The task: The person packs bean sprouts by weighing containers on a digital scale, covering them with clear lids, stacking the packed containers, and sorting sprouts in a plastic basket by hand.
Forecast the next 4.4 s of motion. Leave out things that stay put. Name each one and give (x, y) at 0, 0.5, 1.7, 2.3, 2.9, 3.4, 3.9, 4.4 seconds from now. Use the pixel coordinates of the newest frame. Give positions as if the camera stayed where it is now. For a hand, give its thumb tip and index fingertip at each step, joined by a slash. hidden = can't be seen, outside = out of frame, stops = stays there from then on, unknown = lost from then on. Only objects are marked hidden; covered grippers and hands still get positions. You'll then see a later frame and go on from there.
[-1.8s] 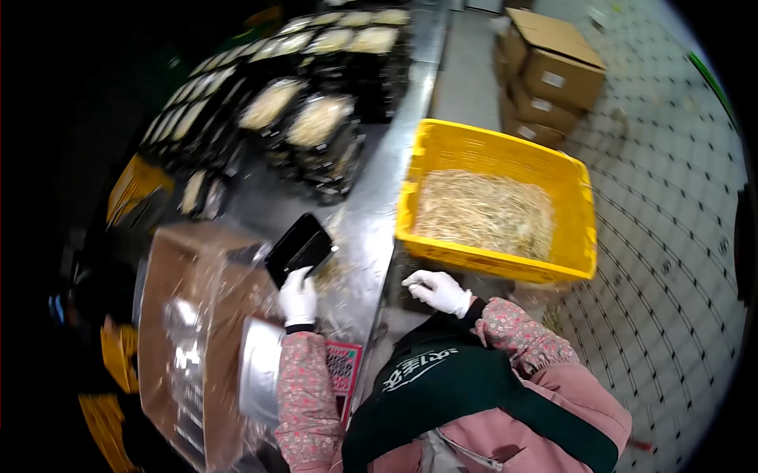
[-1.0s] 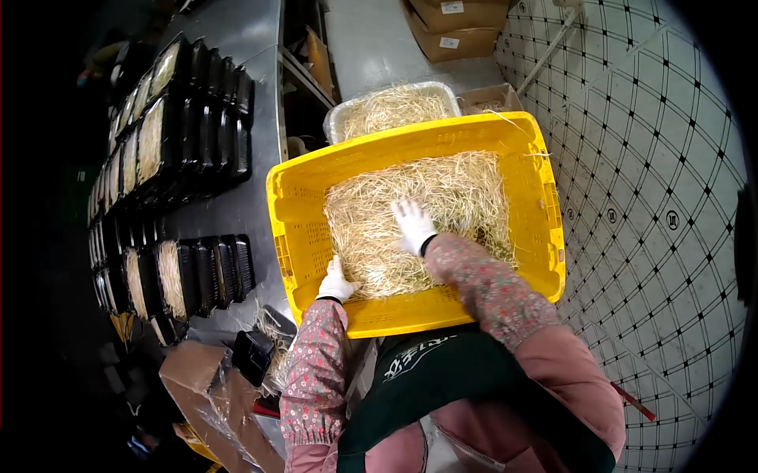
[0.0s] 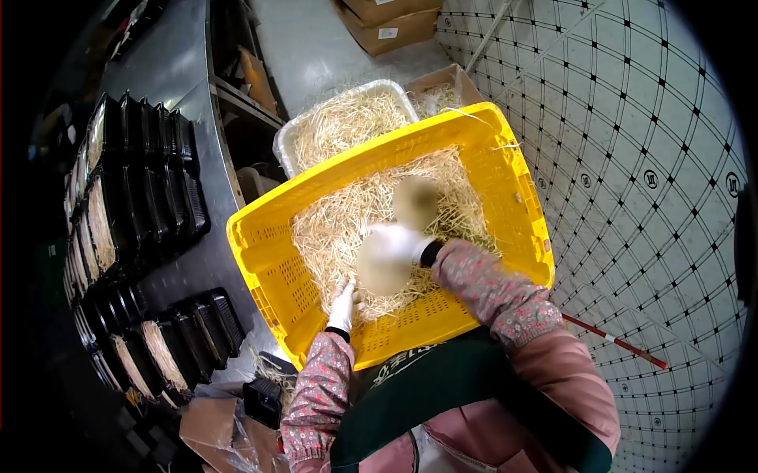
left hand: (352, 280)/(347, 277) (331, 274)/(340, 270) (409, 232)/(410, 231) (341, 277)/(337, 266) (323, 276)/(321, 274) (343, 258)/(342, 253) (346, 272)/(343, 265) (338, 254)/(330, 247)
right hand: (375, 252)/(365, 225) (359, 255)/(352, 230) (412, 223)/(423, 209) (396, 210)/(400, 191) (437, 173)/(436, 153) (354, 265)/(360, 237) (375, 250)/(377, 220) (381, 232)/(384, 211)

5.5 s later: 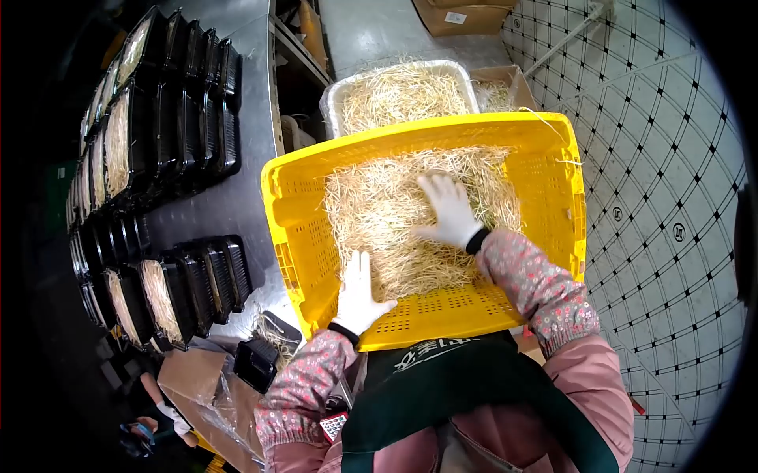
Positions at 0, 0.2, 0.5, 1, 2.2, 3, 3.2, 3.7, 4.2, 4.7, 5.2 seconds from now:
black plastic tray: (257, 363) (257, 363) (257, 363) (257, 363) (257, 363) (257, 363) (257, 363) (255, 362) (253, 396) (268, 471) (292, 461)
handful of bean sprouts: hidden hidden hidden hidden (397, 233) (370, 258) (382, 230) (383, 241) (321, 325) (273, 464) (287, 456)
left hand: (397, 300)/(362, 254) (396, 292)/(390, 238) (390, 246)/(364, 199) (367, 284)/(371, 263) (392, 270)/(378, 229) (234, 379)/(230, 369) (238, 400)/(228, 398) (253, 383)/(260, 377) (258, 414)/(253, 411) (277, 470)/(261, 472) (296, 462)/(280, 465)
right hand: (417, 233)/(424, 177) (419, 280)/(395, 234) (420, 222)/(392, 179) (438, 187)/(433, 169) (422, 240)/(405, 201) (391, 277)/(371, 228) (400, 251)/(380, 195) (406, 254)/(387, 208) (354, 334)/(303, 298) (277, 459)/(265, 460) (302, 458)/(287, 458)

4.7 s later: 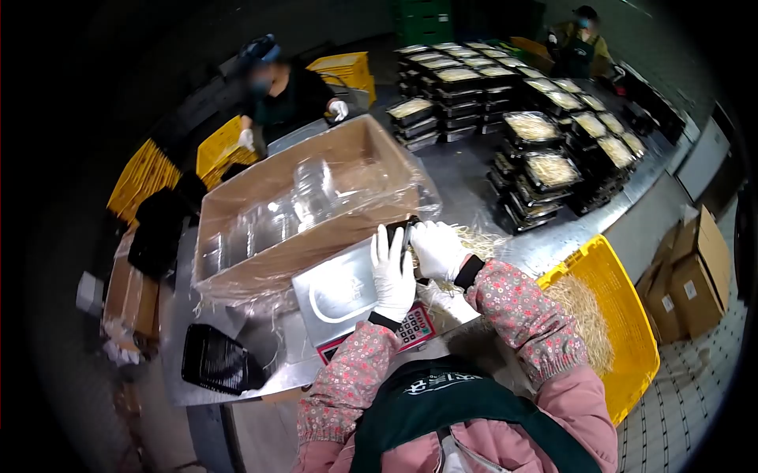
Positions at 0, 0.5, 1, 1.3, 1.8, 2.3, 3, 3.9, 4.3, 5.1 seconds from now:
black plastic tray: (405, 242) (358, 276) (361, 273) (364, 274) (361, 275) (364, 273) (361, 275) (362, 273) (357, 265) (359, 265)
clear plastic lid: hidden hidden hidden hidden hidden hidden hidden hidden (315, 179) (343, 279)
handful of bean sprouts: (426, 251) (369, 270) (370, 271) (371, 270) (362, 274) (366, 272) (358, 274) (372, 271) (359, 262) (357, 265)
left hand: (406, 255)/(398, 230) (359, 281)/(344, 258) (359, 279)/(349, 259) (361, 280)/(349, 260) (273, 296)/(268, 284) (347, 278)/(339, 264) (313, 286)/(303, 272) (382, 282)/(359, 262) (369, 275)/(339, 254) (279, 275)/(315, 260)
right hand: (423, 257)/(418, 240) (354, 290)/(343, 269) (394, 270)/(390, 257) (402, 240)/(406, 238) (463, 255)/(452, 224) (396, 268)/(396, 260) (372, 269)/(367, 259) (350, 257)/(347, 236) (364, 195)/(368, 192) (388, 270)/(364, 270)

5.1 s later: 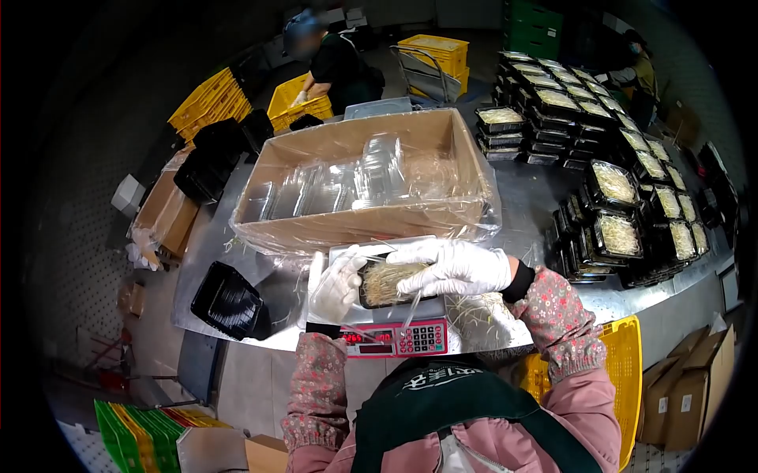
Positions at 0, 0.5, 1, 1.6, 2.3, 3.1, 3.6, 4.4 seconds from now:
black plastic tray: (397, 283) (400, 278) (398, 281) (397, 283) (397, 285) (480, 311) (632, 223) (624, 231)
clear plastic lid: (377, 287) (400, 275) (399, 278) (394, 280) (395, 281) (478, 309) (633, 221) (626, 228)
handful of bean sprouts: (394, 283) (400, 281) (398, 283) (397, 284) (396, 286) (480, 312) (633, 221) (625, 229)
left hand: (314, 253)/(356, 250) (365, 265)/(360, 251) (361, 266)/(363, 261) (357, 273)/(362, 263) (356, 294)/(354, 292) (440, 297)/(435, 285) (461, 278)/(465, 267) (527, 237)/(523, 227)
right hand: (425, 297)/(400, 292) (431, 251)/(430, 238) (419, 250)/(419, 252) (416, 252)/(418, 255) (427, 278)/(438, 277) (509, 314)/(512, 299) (643, 235)/(643, 239) (603, 283)/(611, 291)

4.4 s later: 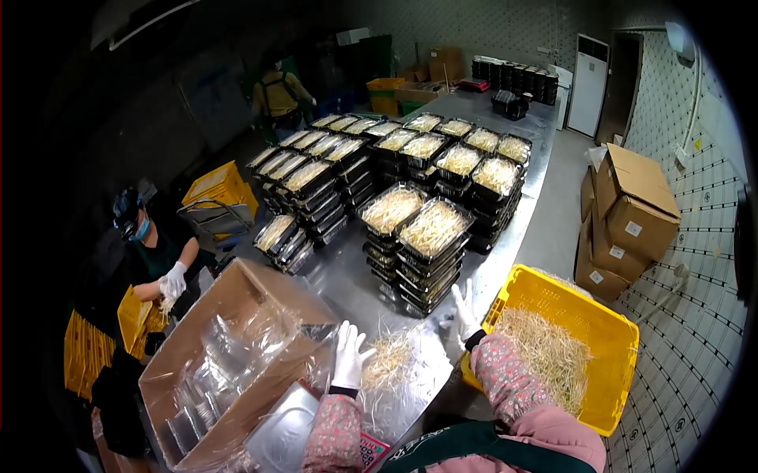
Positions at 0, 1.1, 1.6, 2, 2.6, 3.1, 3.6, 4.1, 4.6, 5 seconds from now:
black plastic tray: (435, 232) (398, 185) (394, 176) (394, 176) (394, 176) (394, 176) (394, 176) (394, 176) hidden hidden
clear plastic lid: (435, 228) (398, 183) (394, 174) (394, 174) (394, 174) (394, 174) (394, 174) (394, 174) hidden hidden
black plastic tray: hidden hidden hidden hidden hidden outside outside (237, 402) (400, 340) (392, 341)
handful of bean sprouts: (435, 229) (398, 184) (394, 175) (394, 175) (394, 175) (394, 175) (394, 175) (394, 175) hidden hidden
double stack of packed sprout containers: (415, 248) (383, 200) stops
left hand: (350, 332)/(346, 321) (363, 231)/(349, 229) (360, 225)/(352, 232) (315, 310)/(307, 300) outside outside outside (267, 435)/(254, 427) (400, 357)/(401, 338) (541, 384)/(537, 368)
right hand: (453, 289)/(470, 281) (411, 220)/(427, 218) (411, 218)/(427, 217) (420, 324)/(413, 311) (443, 372)/(441, 364) (444, 363)/(443, 360) (444, 363)/(443, 361) (439, 369)/(442, 365) (533, 418)/(533, 410) (590, 363)/(593, 364)

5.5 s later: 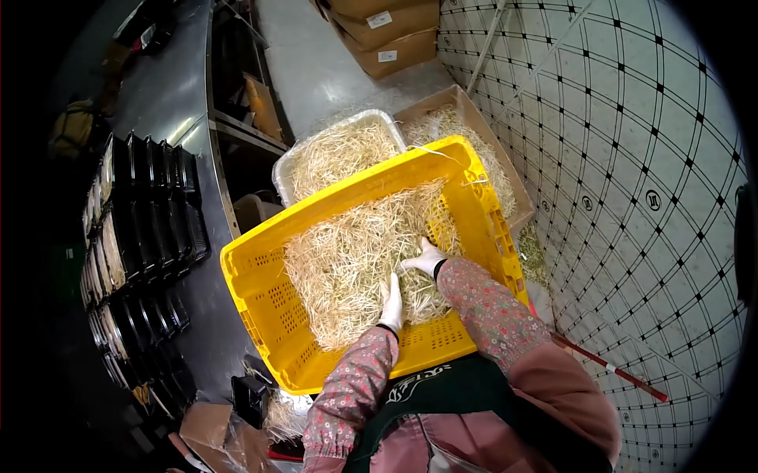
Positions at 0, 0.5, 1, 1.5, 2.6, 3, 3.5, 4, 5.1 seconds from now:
left hand: (392, 272)/(383, 281) (376, 255)/(396, 248) (319, 314)/(328, 308) (308, 318)/(313, 310) (327, 306)/(303, 302) (310, 309)/(307, 301) (306, 252)/(284, 255) (302, 294)/(301, 287) (353, 355)/(327, 313)
right hand: (403, 265)/(423, 236) (399, 282)/(398, 238) (422, 297)/(387, 267) (429, 242)/(421, 215) (368, 246)/(380, 207) (322, 330)/(310, 291) (317, 253)/(323, 225) (365, 246)/(371, 230) (373, 338)/(350, 301)

